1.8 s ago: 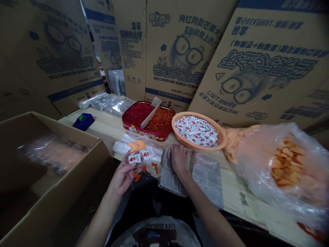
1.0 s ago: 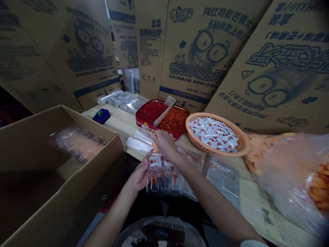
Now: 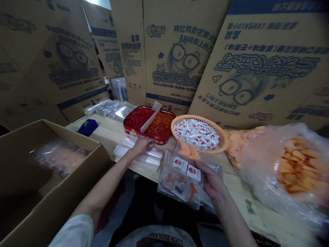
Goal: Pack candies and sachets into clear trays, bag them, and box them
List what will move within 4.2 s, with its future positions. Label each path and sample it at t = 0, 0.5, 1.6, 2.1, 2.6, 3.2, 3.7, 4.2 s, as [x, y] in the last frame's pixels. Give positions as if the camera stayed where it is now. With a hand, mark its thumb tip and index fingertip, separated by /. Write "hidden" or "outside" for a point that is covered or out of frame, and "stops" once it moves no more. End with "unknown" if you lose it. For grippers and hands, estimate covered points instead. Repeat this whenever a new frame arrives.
clear candy tray: [184, 175] [194, 176] [211, 142] [203, 138] [195, 141] [196, 146] [181, 166] [177, 174]
clear plastic tray lid: [184, 174] [194, 176] [212, 141] [203, 136] [195, 140] [196, 144] [181, 165] [177, 173]
clear plastic sleeve bag: [141, 151] [145, 151] [169, 166] [168, 180] [162, 175] [161, 173] [159, 216] [163, 217]
left hand: [154, 146]/[154, 144] [154, 145]/[153, 146] [165, 165]/[157, 159] [166, 179]/[157, 170] [161, 172]/[152, 166] [157, 168]/[150, 162] [163, 167]/[163, 167] [164, 169]/[163, 162]
right hand: [194, 162]/[191, 160] [206, 166]/[203, 163] [234, 140]/[230, 136] [219, 139]/[215, 134] [210, 143]/[212, 135] [209, 148]/[207, 143] [193, 150]/[187, 141] [195, 148]/[195, 139]

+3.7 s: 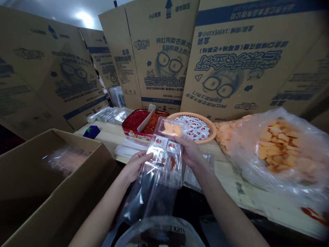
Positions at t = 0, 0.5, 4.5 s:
clear candy tray: [167, 152] [165, 159] [81, 169]
clear plastic tray lid: [167, 151] [165, 158] [81, 169]
clear plastic sleeve bag: [150, 192] [154, 193] [82, 170]
left hand: [152, 154]/[153, 155] [154, 156]/[154, 152] [81, 168]/[88, 171]
right hand: [174, 137]/[171, 132] [177, 136]/[178, 130] [81, 153]/[78, 156]

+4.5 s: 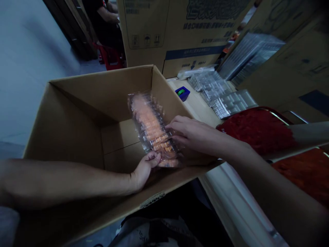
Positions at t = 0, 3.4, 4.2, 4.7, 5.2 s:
left hand: [164, 154]/[165, 159] outside outside unknown
right hand: [175, 134]/[167, 131] outside outside unknown

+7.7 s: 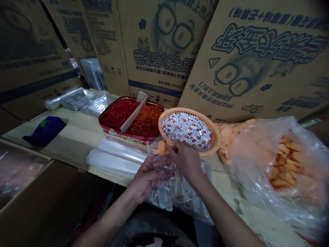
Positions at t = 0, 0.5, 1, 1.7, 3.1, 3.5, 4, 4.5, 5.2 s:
clear candy tray: [163, 172] [153, 173] [137, 170] [122, 156] [122, 153] [125, 154] [126, 155] [121, 156] [110, 158]
mango-shaped orange candy: [160, 148] [149, 148] [135, 149] [115, 140] [113, 140] [114, 141] [115, 141] [109, 141] [100, 143]
mango-shaped orange candy: [170, 143] [157, 147] [142, 143] [123, 137] [121, 138] [122, 138] [123, 137] [118, 138] [109, 139]
bunch of orange gummies: hidden hidden hidden hidden [115, 165] [127, 163] [128, 161] [123, 165] [111, 167]
left hand: [165, 172]/[161, 154] [149, 171]/[152, 156] [132, 169]/[136, 154] [114, 161]/[117, 146] [116, 158]/[118, 144] [116, 158]/[118, 144] [116, 157]/[119, 143] [109, 160]/[111, 147] [97, 163]/[100, 151]
right hand: [171, 145]/[175, 149] [154, 151]/[148, 145] unknown

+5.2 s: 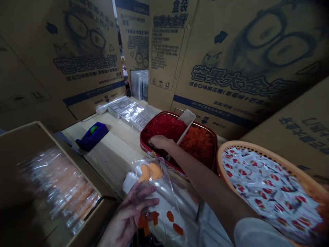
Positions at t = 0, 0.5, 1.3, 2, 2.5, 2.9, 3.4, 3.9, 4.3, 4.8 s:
clear candy tray: [156, 202] [158, 196] [186, 229] outside outside outside outside outside [215, 246] [208, 239]
mango-shaped orange candy: [144, 173] [145, 171] [175, 194] [203, 204] [200, 203] [205, 205] [210, 208] [202, 204] [197, 203] [190, 202]
mango-shaped orange candy: [155, 171] [156, 168] [190, 194] [217, 203] [217, 206] [220, 207] [224, 207] [218, 208] [213, 204] [206, 203]
bunch of orange gummies: [158, 221] [160, 214] outside outside outside outside outside outside outside outside
dark red gummy: hidden [164, 169] outside outside outside outside outside outside outside outside
white and red sachet: hidden hidden hidden outside [201, 233] outside [209, 238] [201, 233] [196, 230] [188, 228]
white and red sachet: hidden hidden hidden hidden hidden hidden hidden hidden [261, 207] [220, 239]
left hand: [142, 206]/[144, 184] [144, 202]/[145, 179] [173, 236]/[171, 201] outside/[203, 213] outside/[201, 214] outside/[216, 232] outside/[212, 224] outside/[198, 207] outside/[195, 211] outside/[187, 204]
right hand: [155, 147]/[153, 149] [169, 175]/[166, 174] [246, 198]/[240, 188] outside/[231, 245] [241, 225]/[232, 215] outside/[204, 241] [209, 220]/[214, 211] [245, 193]/[242, 190] [268, 209]/[255, 204] outside/[230, 240]

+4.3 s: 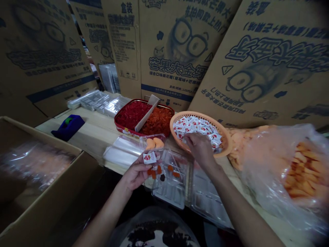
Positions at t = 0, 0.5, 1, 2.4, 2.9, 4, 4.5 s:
clear candy tray: [159, 162] [157, 161] [141, 162] [149, 171] [159, 168] [201, 177] [205, 165]
clear plastic tray lid: [171, 182] [171, 182] [171, 179] [153, 173] [159, 169] [200, 176] [205, 164]
clear plastic sleeve bag: hidden hidden [119, 149] [119, 149] [119, 149] hidden [153, 145]
mango-shaped orange candy: [150, 145] [147, 146] [133, 147] hidden [156, 147] [206, 156] [212, 143]
mango-shaped orange candy: [159, 143] [156, 144] [141, 145] hidden [166, 148] [217, 161] [223, 150]
bunch of orange gummies: [163, 172] [159, 173] [143, 173] [151, 182] [158, 181] [200, 190] [197, 172]
dark red gummy: [162, 178] [159, 180] [144, 179] [152, 188] [157, 189] [201, 199] [194, 177]
white and red sachet: [150, 158] [146, 160] [131, 160] [143, 165] [151, 162] [197, 169] [199, 152]
white and red sachet: [185, 139] [160, 156] [145, 156] hidden [168, 165] [213, 180] [216, 166]
left hand: [151, 168]/[151, 151] [146, 169]/[147, 150] [132, 170]/[133, 151] [143, 173]/[146, 155] [152, 166]/[155, 155] unknown
right hand: [186, 138]/[184, 140] [171, 160]/[166, 156] [173, 156]/[170, 150] [140, 138]/[143, 137] [169, 158]/[166, 155] [217, 171]/[215, 169] [223, 159]/[218, 156]

